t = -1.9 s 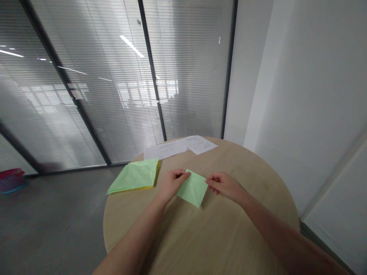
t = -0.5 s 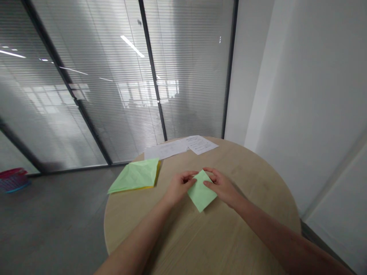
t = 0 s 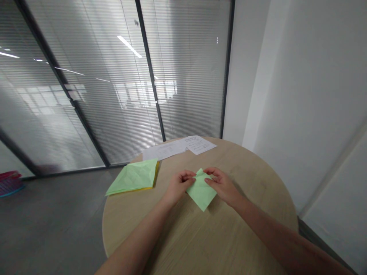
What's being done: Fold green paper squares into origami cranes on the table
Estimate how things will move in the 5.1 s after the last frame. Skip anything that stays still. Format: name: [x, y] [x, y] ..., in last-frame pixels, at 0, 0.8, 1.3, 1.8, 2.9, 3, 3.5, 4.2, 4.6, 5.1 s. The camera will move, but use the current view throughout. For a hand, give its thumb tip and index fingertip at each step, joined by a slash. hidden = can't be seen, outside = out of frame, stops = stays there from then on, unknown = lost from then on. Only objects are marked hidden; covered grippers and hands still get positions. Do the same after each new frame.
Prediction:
folded green origami paper: [202, 190] [200, 191] [200, 187] [200, 186] [195, 181] [195, 181] [198, 180] [201, 182] [202, 182] [205, 180]
left hand: [197, 180]/[196, 178] [194, 176]/[194, 177] [196, 177]/[193, 174] [199, 180]/[197, 182] [189, 171]/[189, 179] [189, 171]/[189, 179] [194, 175]/[193, 178] [198, 178]/[198, 178] [196, 176]/[197, 183] [196, 176]/[194, 186]
right hand: [205, 180]/[203, 173] [201, 187]/[197, 187] [205, 179]/[201, 168] [203, 182]/[201, 170] [209, 179]/[203, 180] [208, 176]/[204, 180] [206, 177]/[204, 175] [211, 171]/[209, 178] [214, 170]/[211, 177] [211, 170]/[208, 176]

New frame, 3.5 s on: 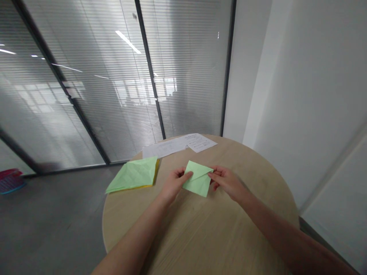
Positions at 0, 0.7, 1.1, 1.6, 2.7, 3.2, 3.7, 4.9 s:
folded green origami paper: [198, 178] [201, 181] [202, 180] [205, 178] [195, 180] [195, 179] [195, 180] [209, 193]
left hand: [194, 173]/[194, 176] [199, 176]/[199, 176] [196, 174]/[197, 181] [196, 174]/[194, 184] [191, 173]/[190, 167] [195, 175]/[193, 172] [192, 173]/[193, 175] [196, 187]/[204, 188]
right hand: [207, 175]/[204, 173] [211, 169]/[210, 176] [214, 168]/[211, 175] [212, 168]/[209, 174] [203, 187]/[199, 174] [201, 188]/[198, 177] [200, 188]/[198, 175] [206, 185]/[203, 174]

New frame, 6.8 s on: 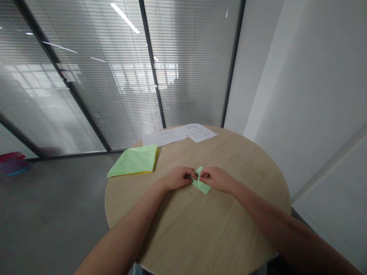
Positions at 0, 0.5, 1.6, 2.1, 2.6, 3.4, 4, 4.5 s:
folded green origami paper: [201, 182] [200, 181] [198, 182] [200, 178] [200, 169] [201, 176] stops
left hand: [191, 182]/[198, 182] [192, 182]/[194, 179] [188, 175]/[190, 175] [197, 170]/[195, 164] [195, 165]/[195, 167] [196, 167]/[192, 174] [198, 167]/[198, 171] [198, 167]/[197, 171]
right hand: [201, 180]/[202, 181] [199, 180]/[203, 178] [200, 183]/[199, 176] [201, 180]/[200, 154] [201, 169]/[207, 150] [201, 171]/[201, 175] [205, 167]/[201, 168] [204, 170]/[201, 172]

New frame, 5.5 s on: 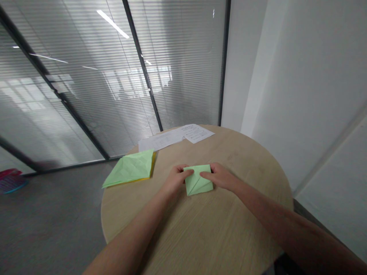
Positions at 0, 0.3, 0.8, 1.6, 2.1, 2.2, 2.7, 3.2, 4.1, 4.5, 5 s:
folded green origami paper: [198, 180] [197, 181] [197, 178] [198, 174] [199, 171] [200, 170] [203, 164] [204, 163] stops
left hand: [194, 171]/[192, 174] [192, 172]/[190, 174] [191, 174]/[191, 174] [192, 174]/[195, 175] [192, 175]/[194, 176] [192, 175]/[194, 175] [192, 175]/[188, 176] [197, 172]/[195, 174] [196, 170]/[191, 177] [193, 172]/[189, 176] [187, 170]/[184, 173]
right hand: [201, 175]/[201, 178] [199, 176]/[202, 180] [199, 174]/[200, 178] [200, 170]/[200, 173] [202, 167]/[202, 171] [202, 166]/[202, 169] [206, 161]/[206, 164] [207, 159]/[205, 160] [203, 161]/[201, 161] [205, 159]/[203, 158] [205, 161]/[203, 158]

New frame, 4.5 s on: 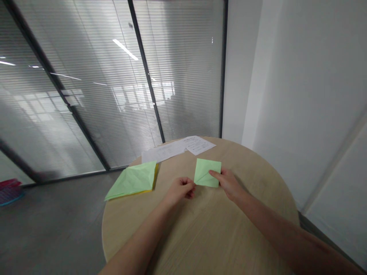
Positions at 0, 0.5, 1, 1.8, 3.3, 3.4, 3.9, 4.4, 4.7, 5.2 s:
folded green origami paper: [208, 173] [208, 173] [201, 195] [201, 190] [200, 191] [200, 192] [198, 188] [198, 192] [200, 197] [197, 196]
left hand: [196, 185]/[192, 188] [191, 182]/[187, 185] [198, 188]/[198, 186] [196, 181]/[197, 181] [197, 183]/[196, 187] [196, 183]/[196, 188] [194, 178]/[192, 183] [191, 182]/[190, 186] [193, 185]/[193, 188] [188, 185]/[187, 187]
right hand: [208, 171]/[206, 170] [208, 173]/[206, 170] [201, 192]/[199, 192] [203, 181]/[200, 178] [203, 182]/[202, 186] [203, 182]/[201, 186] [203, 180]/[205, 187] [201, 182]/[200, 187] [203, 186]/[201, 187] [201, 185]/[200, 187]

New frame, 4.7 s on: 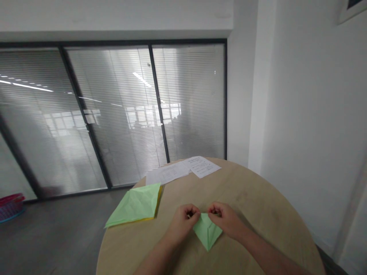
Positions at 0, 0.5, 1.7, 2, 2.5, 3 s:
folded green origami paper: [207, 230] [203, 228] [203, 223] stops
left hand: [199, 215]/[199, 218] [194, 214]/[193, 217] [198, 208]/[198, 214] [198, 208]/[198, 213] [193, 205]/[193, 212] [198, 208]/[197, 214]

